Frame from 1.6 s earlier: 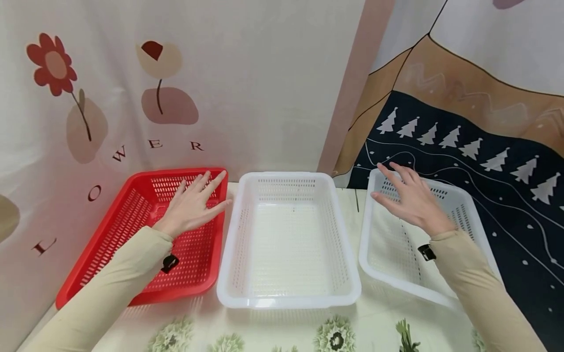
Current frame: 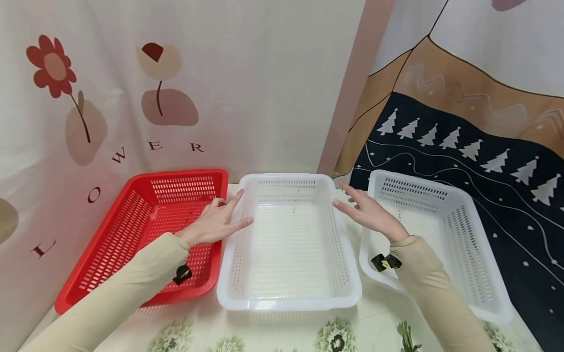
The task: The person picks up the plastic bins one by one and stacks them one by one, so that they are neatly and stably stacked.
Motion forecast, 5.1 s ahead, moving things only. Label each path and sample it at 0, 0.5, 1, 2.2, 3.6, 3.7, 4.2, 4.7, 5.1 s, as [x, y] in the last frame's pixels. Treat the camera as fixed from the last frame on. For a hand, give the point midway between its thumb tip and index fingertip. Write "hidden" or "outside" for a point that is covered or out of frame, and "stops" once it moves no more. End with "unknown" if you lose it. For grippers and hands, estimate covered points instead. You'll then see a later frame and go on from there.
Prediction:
white perforated plastic bin: [289, 242] [289, 242] [293, 240] [291, 234] [285, 227] [284, 226] [277, 221] [271, 216] [265, 212]
left hand: [238, 205] [244, 202] [243, 205] [234, 206] [225, 196] [222, 196] [216, 190] [208, 185] [198, 182]
right hand: [330, 191] [328, 204] [334, 210] [336, 205] [334, 196] [333, 195] [328, 191] [324, 187] [317, 184]

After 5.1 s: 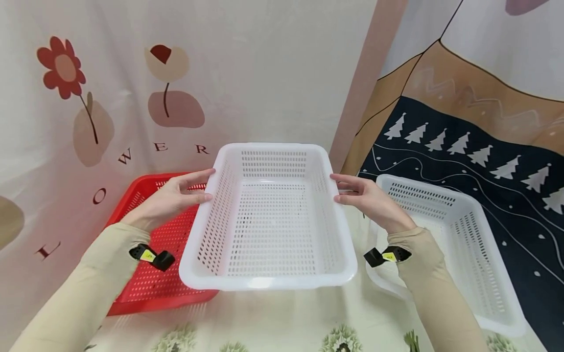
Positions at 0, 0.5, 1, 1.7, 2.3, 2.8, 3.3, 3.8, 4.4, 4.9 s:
white perforated plastic bin: [271, 216] [263, 212] [248, 210] [224, 213] [206, 215] [196, 215] [180, 217] [171, 216] [150, 219] [145, 225]
left hand: [205, 185] [192, 182] [177, 178] [149, 180] [128, 187] [117, 191] [102, 193] [91, 190] [70, 191] [66, 196]
right hand: [325, 188] [320, 180] [309, 179] [289, 184] [272, 188] [261, 187] [247, 189] [241, 187] [228, 192] [220, 200]

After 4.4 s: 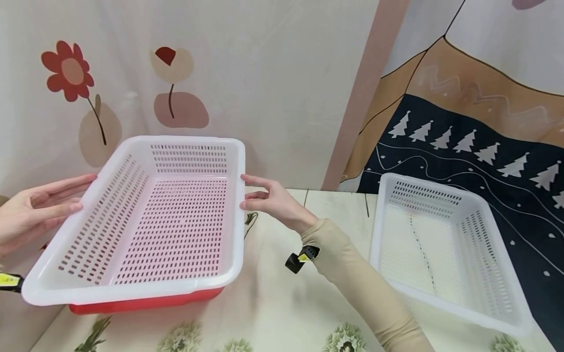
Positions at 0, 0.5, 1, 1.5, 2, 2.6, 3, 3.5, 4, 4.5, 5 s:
white perforated plastic bin: [156, 218] [151, 224] [159, 234] [163, 238] [168, 239] [175, 240] stops
left hand: [80, 190] [76, 195] [93, 213] [98, 221] [105, 225] [107, 217] [101, 207] [116, 202] [134, 198] [153, 197] [170, 195]
right hand: [232, 191] [224, 199] [221, 206] [221, 211] [225, 214] [235, 215] [242, 213] [250, 211] [263, 210] [275, 208] [282, 204]

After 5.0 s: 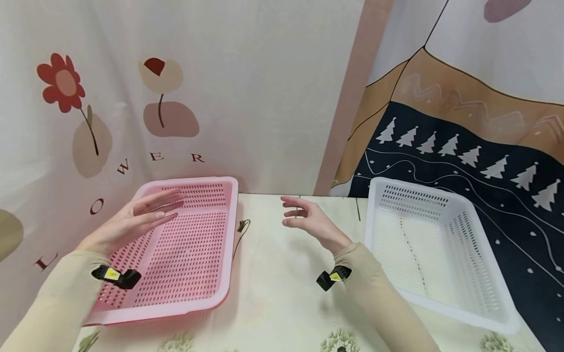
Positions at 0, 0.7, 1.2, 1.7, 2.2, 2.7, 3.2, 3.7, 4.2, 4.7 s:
left hand: [161, 205] [185, 201] [198, 200] [216, 199] [239, 200] [259, 202] [282, 202] [317, 205] [341, 209] [355, 227]
right hand: [274, 210] [293, 202] [314, 200] [335, 202] [357, 207] [387, 210] [419, 216] [440, 223] [465, 234] [484, 242]

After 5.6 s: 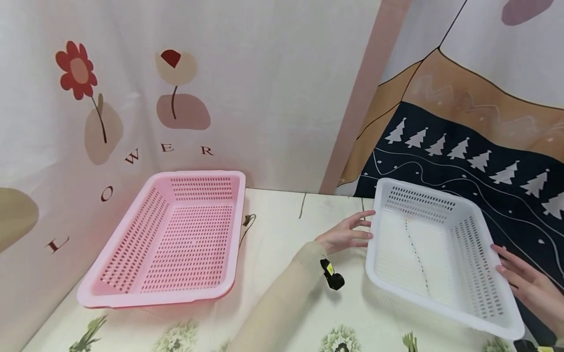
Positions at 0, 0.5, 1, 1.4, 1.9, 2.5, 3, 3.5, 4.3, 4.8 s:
white perforated plastic bin: [436, 254] [431, 255] [418, 251] [414, 249] [410, 244] [414, 238] [403, 232] [392, 227] [369, 219] [357, 218]
left hand: [367, 225] [362, 225] [351, 224] [343, 223] [338, 220] [341, 212] [330, 206] [319, 200] [298, 195] [286, 195]
right hand: [488, 254] [481, 255] [469, 251] [463, 246] [460, 240] [465, 236] [455, 230] [445, 223] [422, 216] [411, 214]

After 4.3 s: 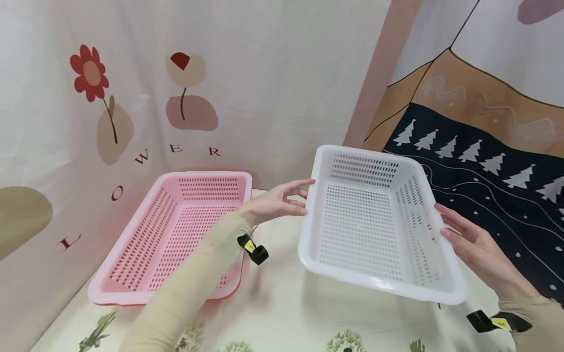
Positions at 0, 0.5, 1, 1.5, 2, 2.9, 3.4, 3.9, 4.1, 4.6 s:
white perforated plastic bin: [376, 222] [364, 220] [353, 219] [342, 217] [329, 217] [311, 215] [300, 213] [287, 210] [286, 207] [272, 206]
left hand: [304, 197] [292, 196] [283, 196] [271, 195] [258, 196] [238, 197] [226, 195] [213, 193] [211, 191] [197, 190]
right hand: [432, 219] [419, 217] [409, 215] [400, 211] [385, 210] [367, 205] [357, 200] [345, 195] [344, 193] [333, 191]

